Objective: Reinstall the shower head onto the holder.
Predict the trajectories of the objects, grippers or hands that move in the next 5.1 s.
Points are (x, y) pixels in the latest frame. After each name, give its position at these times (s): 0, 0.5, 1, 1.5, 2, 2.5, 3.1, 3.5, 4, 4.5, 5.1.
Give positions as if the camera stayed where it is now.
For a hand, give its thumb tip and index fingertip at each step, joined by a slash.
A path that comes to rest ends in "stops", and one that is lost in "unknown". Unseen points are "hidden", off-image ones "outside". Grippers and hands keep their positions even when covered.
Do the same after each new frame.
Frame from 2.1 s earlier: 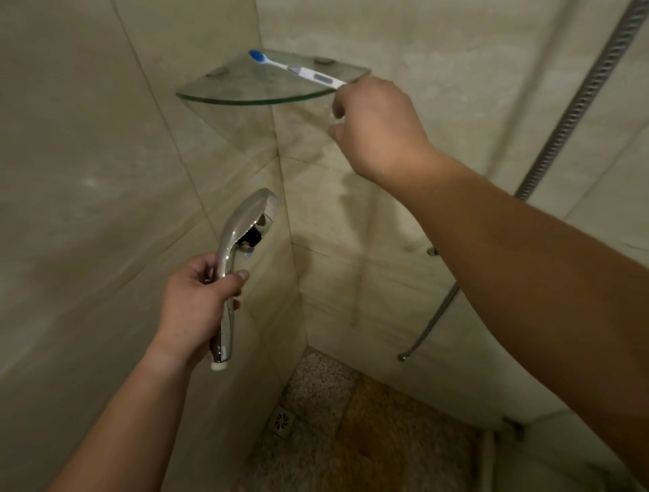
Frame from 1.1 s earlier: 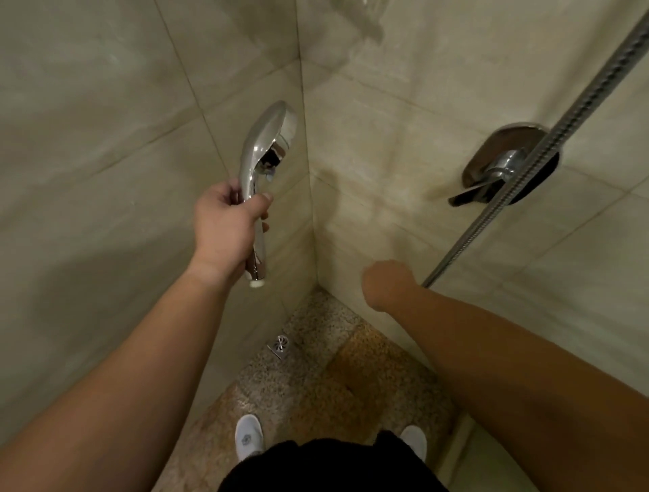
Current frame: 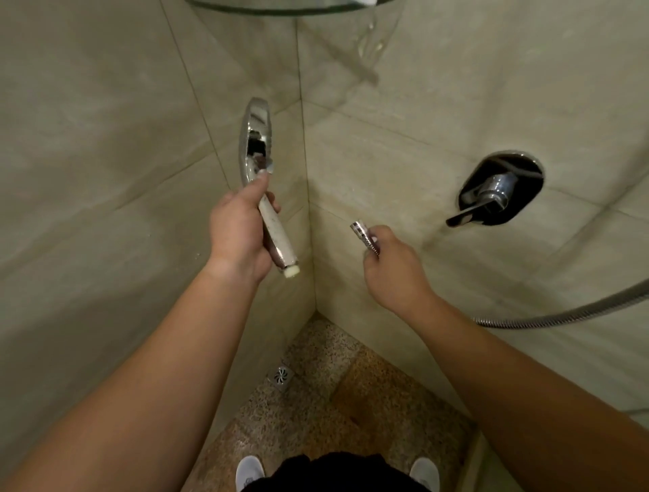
chrome handheld shower head: (259, 183) (260, 162) (234, 131) (235, 116) (229, 117) (232, 123) (234, 118) (233, 114) (237, 112) stops
flexible metal shower hose: (563, 319) (605, 329) (615, 267) (608, 238) (595, 258) (577, 256) (565, 264) (565, 233) (572, 188) (573, 211) (583, 197)
left hand: (268, 177)/(266, 186) (264, 144)/(283, 151) (252, 122)/(263, 129) (256, 109)/(266, 115) (252, 110)/(264, 116) (258, 116)/(267, 121) (255, 110)/(261, 120) (253, 110)/(262, 112) (255, 111)/(267, 111) stops
right hand: (369, 251)/(364, 236) (358, 251)/(353, 228) (353, 246)/(359, 228) (354, 225)/(359, 205) (350, 218)/(353, 205) (357, 221)/(357, 202) (356, 216)/(357, 197) (356, 211)/(354, 193) (346, 222)/(356, 208) (350, 211)/(352, 211) (349, 216)/(359, 213)

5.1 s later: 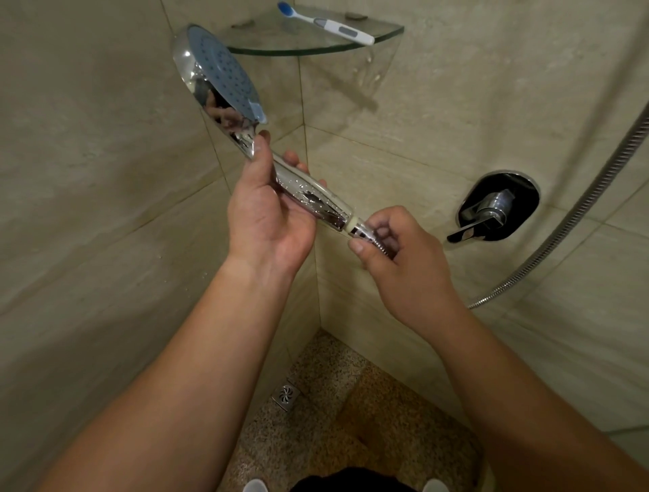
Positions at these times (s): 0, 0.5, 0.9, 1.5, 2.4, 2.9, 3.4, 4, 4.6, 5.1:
flexible metal shower hose: (566, 227) (567, 259) (574, 217) (546, 175) (544, 180) (545, 183) (556, 223) (551, 204) stops
right hand: (354, 237)/(364, 233) (362, 244)/(375, 232) (370, 223)/(367, 250) (361, 240)/(375, 231) (356, 227)/(367, 243) (359, 223)/(363, 243) (351, 234)/(361, 234) (349, 234)/(360, 235) (353, 230)/(361, 237) (345, 239)/(359, 237)

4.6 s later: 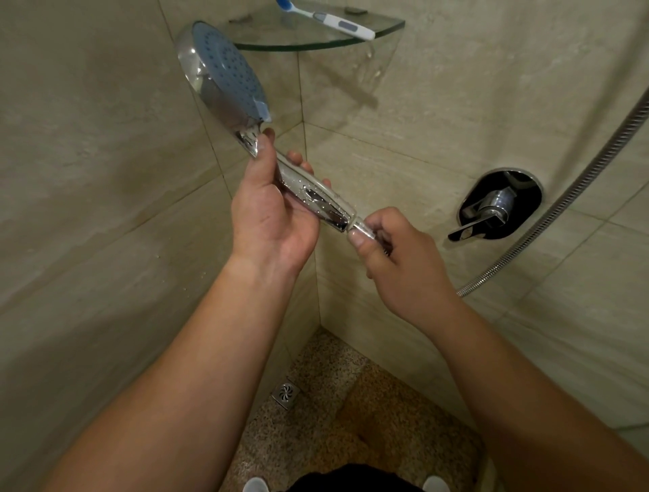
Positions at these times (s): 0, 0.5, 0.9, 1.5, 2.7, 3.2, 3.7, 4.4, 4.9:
chrome handheld shower head: (253, 141) (252, 146) (254, 145) (253, 150) (292, 207) (330, 224) (305, 228) (294, 228) (288, 232)
flexible metal shower hose: (558, 208) (558, 206) (556, 201) (551, 208) (515, 231) (546, 218) (551, 212) (555, 216) (555, 219)
chrome faucet lever: (473, 227) (473, 227) (473, 227) (473, 227) (473, 227) (508, 222) (498, 218) stops
left hand: (268, 140)/(280, 138) (267, 144)/(278, 140) (268, 146)/(279, 141) (267, 147)/(278, 148) (300, 218)/(300, 217) (347, 240)/(339, 230) (328, 238)/(319, 232) (317, 234)/(309, 232) (310, 237)/(301, 236)
right hand: (353, 229)/(362, 237) (345, 239)/(359, 237) (353, 231)/(359, 242) (347, 236)/(359, 240) (437, 240)/(439, 235) (452, 232)/(453, 229) (465, 217)/(457, 223) (473, 216)/(462, 223) (474, 212)/(462, 223)

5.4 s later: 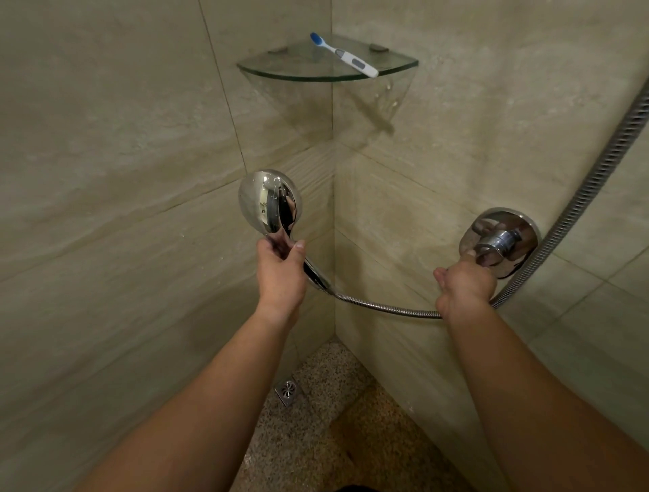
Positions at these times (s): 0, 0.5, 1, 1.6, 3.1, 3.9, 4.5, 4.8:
chrome handheld shower head: (279, 232) (277, 234) (274, 236) (296, 226) (364, 209) (374, 224) (371, 220) (372, 216)
flexible metal shower hose: (532, 264) (519, 268) (507, 276) (500, 236) (464, 243) (504, 199) (482, 221) (455, 217)
chrome faucet lever: (482, 256) (479, 256) (477, 257) (468, 257) stops
left hand: (299, 241)/(291, 240) (297, 242)/(289, 240) (295, 245)/(286, 243) (316, 231)/(306, 241) (367, 252)/(377, 235) (360, 233)/(365, 231) (330, 242)/(334, 234) (362, 236)/(367, 242)

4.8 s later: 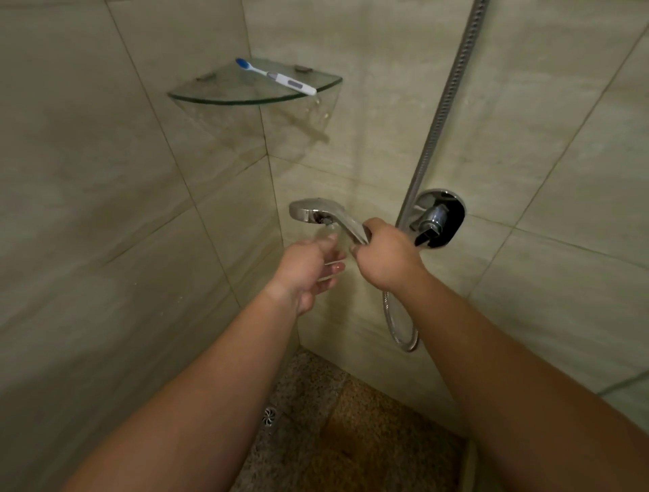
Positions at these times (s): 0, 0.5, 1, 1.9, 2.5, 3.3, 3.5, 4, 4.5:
chrome handheld shower head: (340, 217) (338, 116) (310, 64) (318, 20) outside outside outside hidden hidden
flexible metal shower hose: (409, 203) (343, 228) (281, 155) (511, 163) (504, 74) (377, 14) outside outside outside
left hand: (337, 236)/(340, 241) (365, 146)/(361, 146) (293, 110)/(306, 86) (319, 71)/(325, 46) outside outside outside unknown
right hand: (357, 243)/(362, 233) (352, 197)/(367, 180) (321, 154)/(340, 143) (289, 127)/(306, 110) (332, 14)/outside outside outside unknown

